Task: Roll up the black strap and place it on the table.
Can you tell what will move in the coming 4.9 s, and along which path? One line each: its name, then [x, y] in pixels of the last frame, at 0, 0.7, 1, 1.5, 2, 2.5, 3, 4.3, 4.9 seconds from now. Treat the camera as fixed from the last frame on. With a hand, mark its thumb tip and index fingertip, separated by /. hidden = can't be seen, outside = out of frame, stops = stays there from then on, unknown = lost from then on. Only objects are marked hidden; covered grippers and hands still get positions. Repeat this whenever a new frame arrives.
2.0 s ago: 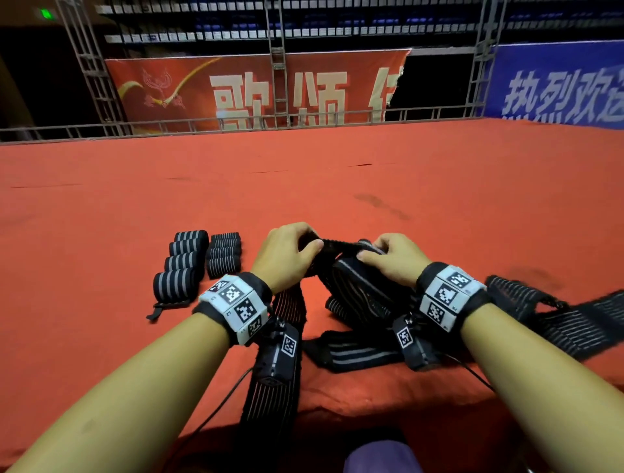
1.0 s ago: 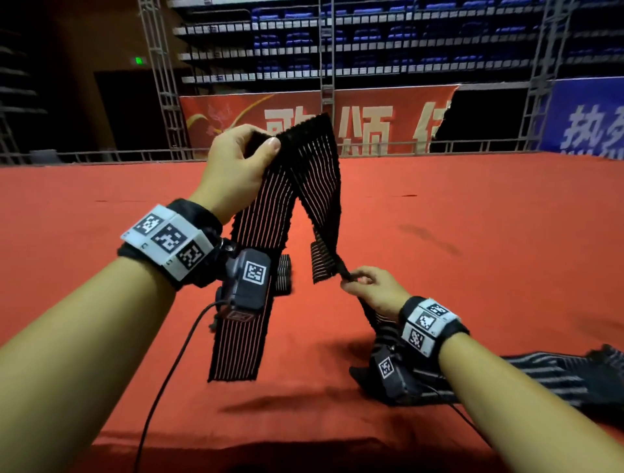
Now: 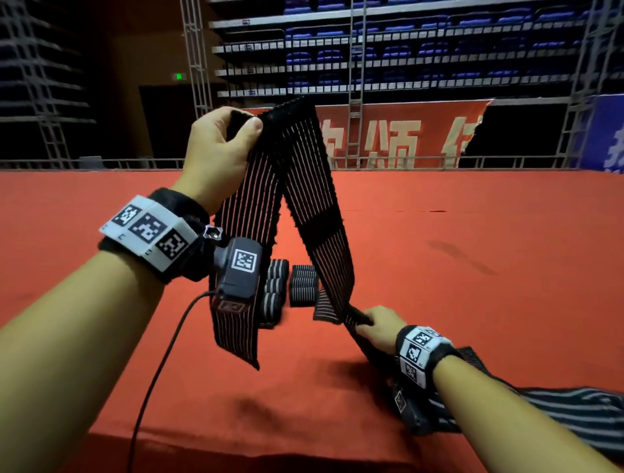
black thin-striped strap (doubled): [268, 190] [300, 252] [282, 270] [305, 304] [324, 305] [324, 304] [317, 298] [340, 335] [341, 348]
left hand: [257, 117]/[263, 124] [298, 193]/[305, 202] [277, 194]/[280, 207] [294, 196]/[302, 206] [294, 201]/[304, 209] [307, 200]/[318, 207] [302, 192]/[303, 194] [331, 249]/[326, 251] [332, 266]/[333, 263]
right hand: [356, 330]/[363, 335] [328, 189]/[333, 192] [367, 173]/[376, 182] [320, 224]/[307, 213] [328, 208]/[326, 209] [324, 195]/[332, 193] [340, 194]/[344, 214] [354, 260]/[355, 254] [354, 265]/[350, 263]

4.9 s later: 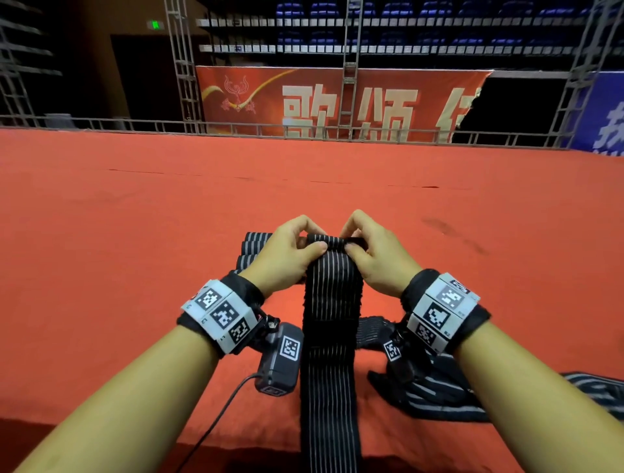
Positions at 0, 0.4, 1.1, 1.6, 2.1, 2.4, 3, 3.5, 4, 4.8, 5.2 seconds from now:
black thin-striped strap (doubled): [331, 336] [328, 338] [341, 346] [350, 351] [358, 346] [365, 342] [376, 347] [361, 344] [368, 338] [357, 321] [354, 299]
left hand: [323, 244]/[324, 241] [324, 240]/[319, 237] [334, 241]/[332, 247] [347, 238]/[338, 247] [345, 238]/[338, 233] [348, 236]/[348, 236] [371, 237]/[368, 226] [349, 225]/[351, 218] [355, 225]/[351, 226] [350, 231]/[347, 224] [353, 223]/[347, 208]
right hand: [349, 243]/[344, 241] [340, 246]/[343, 243] [352, 250]/[348, 249] [355, 249]/[357, 252] [358, 235]/[359, 225] [377, 244]/[378, 236] [380, 231]/[382, 228] [370, 226]/[372, 219] [368, 217]/[368, 227] [374, 215]/[368, 221] [375, 218]/[374, 215]

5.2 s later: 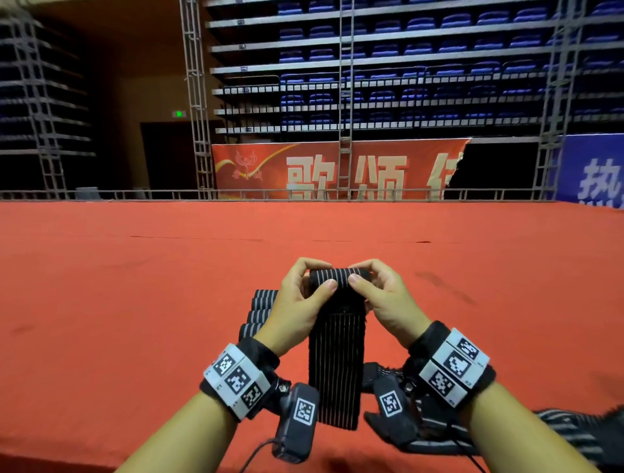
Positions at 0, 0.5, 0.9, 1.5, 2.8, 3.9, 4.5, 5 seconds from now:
black thin-striped strap (doubled): [337, 336] [337, 324] [336, 322] [325, 300] [345, 276] [340, 266] [340, 263] [335, 260]
left hand: [333, 281]/[330, 271] [330, 264]/[330, 257] [323, 251]/[330, 247] [330, 241]/[332, 226] [340, 221]/[337, 205] [327, 207]/[331, 198] [326, 222]/[328, 216] [327, 225]/[328, 222]
right hand: [350, 277]/[349, 275] [349, 261]/[348, 263] [349, 236]/[341, 247] [344, 229]/[340, 240] [350, 210]/[345, 215] [343, 203]/[340, 204] [347, 207]/[341, 218] [346, 214]/[344, 219]

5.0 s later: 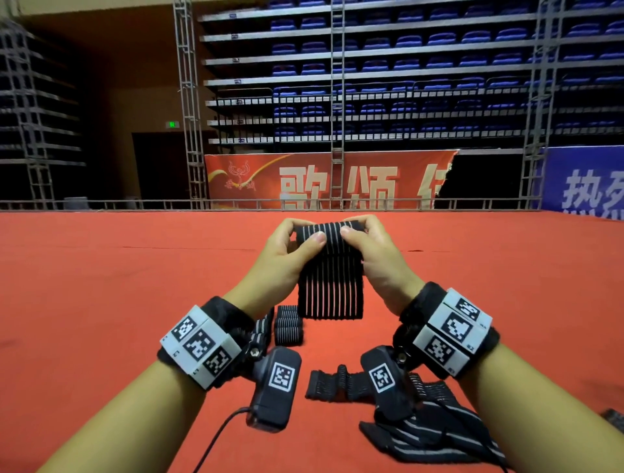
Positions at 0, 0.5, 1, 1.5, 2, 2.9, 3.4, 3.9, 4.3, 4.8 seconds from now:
black thin-striped strap (doubled): [331, 268] [333, 272] [322, 273] [309, 281] [295, 329] [290, 339] stops
black thin-striped strap: [349, 385] [349, 385] [349, 385] [349, 385] [349, 385] [349, 385] [323, 329] [350, 302] [329, 321] [383, 385]
left hand: [322, 234]/[323, 231] [326, 241]/[326, 223] [317, 253]/[320, 246] [304, 279]/[303, 263] [290, 324]/[282, 325] [291, 341]/[282, 339] [337, 381]/[325, 382] [331, 248]/[334, 243] [327, 222]/[333, 218] [371, 296]/[369, 293]
right hand: [340, 224]/[338, 228] [336, 235]/[337, 237] [329, 256]/[329, 248] [319, 275]/[323, 272] [301, 326]/[312, 324] [307, 340]/[315, 340] [336, 365]/[338, 361] [347, 278]/[344, 264] [359, 307]/[357, 302] [414, 383]/[418, 376]

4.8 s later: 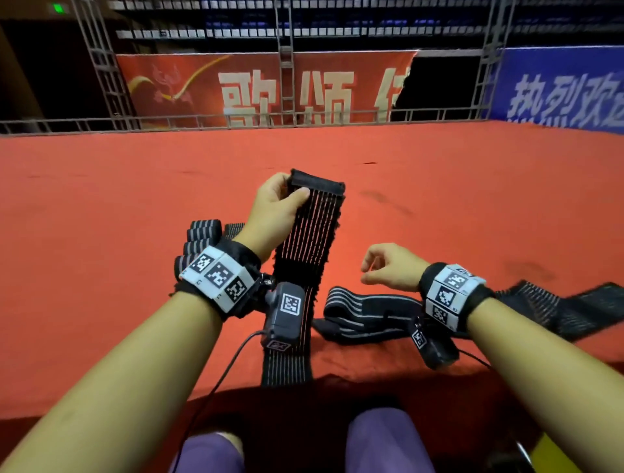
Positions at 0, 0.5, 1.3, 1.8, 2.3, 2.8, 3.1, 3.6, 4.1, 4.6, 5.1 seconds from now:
black thin-striped strap: [300, 268] [367, 278] [444, 276] [443, 279] [434, 278] [393, 251] [353, 240] [320, 254] [331, 239] [332, 226] [328, 219]
black thin-striped strap: [531, 302] [531, 302] [537, 298] [526, 296] [472, 205] [420, 180] [380, 174] [367, 187] [368, 183] [370, 207] [361, 190]
left hand: [311, 192]/[309, 189] [388, 227]/[393, 223] [474, 216]/[473, 220] [464, 227]/[465, 230] [450, 237]/[443, 239] [393, 207]/[383, 210] [348, 194]/[338, 198] [312, 208]/[306, 215] [321, 167]/[313, 171] [327, 169]/[320, 159] [311, 140]/[301, 129]
right hand: [360, 279]/[364, 273] [409, 230]/[409, 238] [522, 340]/[556, 322] [517, 284]/[538, 296] [470, 195]/[483, 198] [422, 164]/[423, 164] [388, 159]/[390, 159] [380, 159]/[381, 159] [354, 148]/[355, 146] [387, 259]/[385, 252] [357, 270]/[370, 249]

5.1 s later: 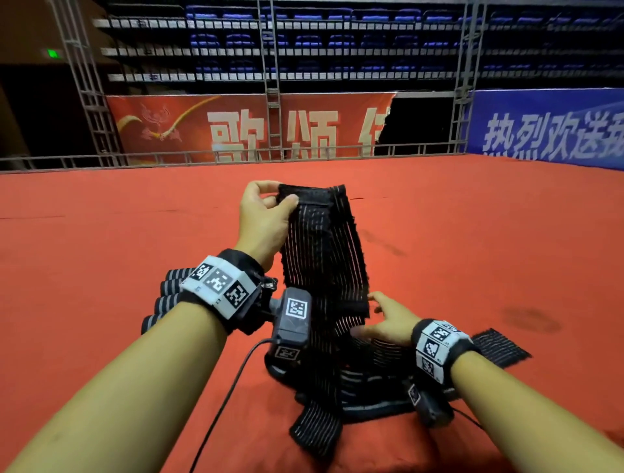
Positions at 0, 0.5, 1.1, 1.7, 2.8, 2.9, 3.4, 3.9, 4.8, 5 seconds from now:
black thin-striped strap: [312, 283] [276, 284] [254, 297] [218, 298] [116, 299] [108, 296] [153, 301] [176, 337] [167, 345] [148, 356]
black thin-striped strap: [348, 258] [316, 257] [274, 244] [254, 249] [239, 319] [251, 340] [193, 289] [175, 325] [167, 337] [148, 349]
left hand: [292, 197]/[280, 187] [249, 193]/[236, 184] [189, 185]/[171, 179] [180, 173]/[162, 164] [91, 183]/[84, 184] [103, 193]/[93, 192] [108, 195]/[98, 191] [108, 198]/[104, 188] [83, 153]/[64, 145] [93, 160]/[75, 140]
right hand: [347, 333]/[360, 305] [339, 310]/[340, 295] [339, 389]/[335, 379] [253, 278]/[251, 272] [257, 268]/[258, 254] [244, 258]/[238, 258] [167, 205]/[171, 212] [150, 185]/[158, 201] [133, 144]/[115, 145] [141, 163]/[133, 152]

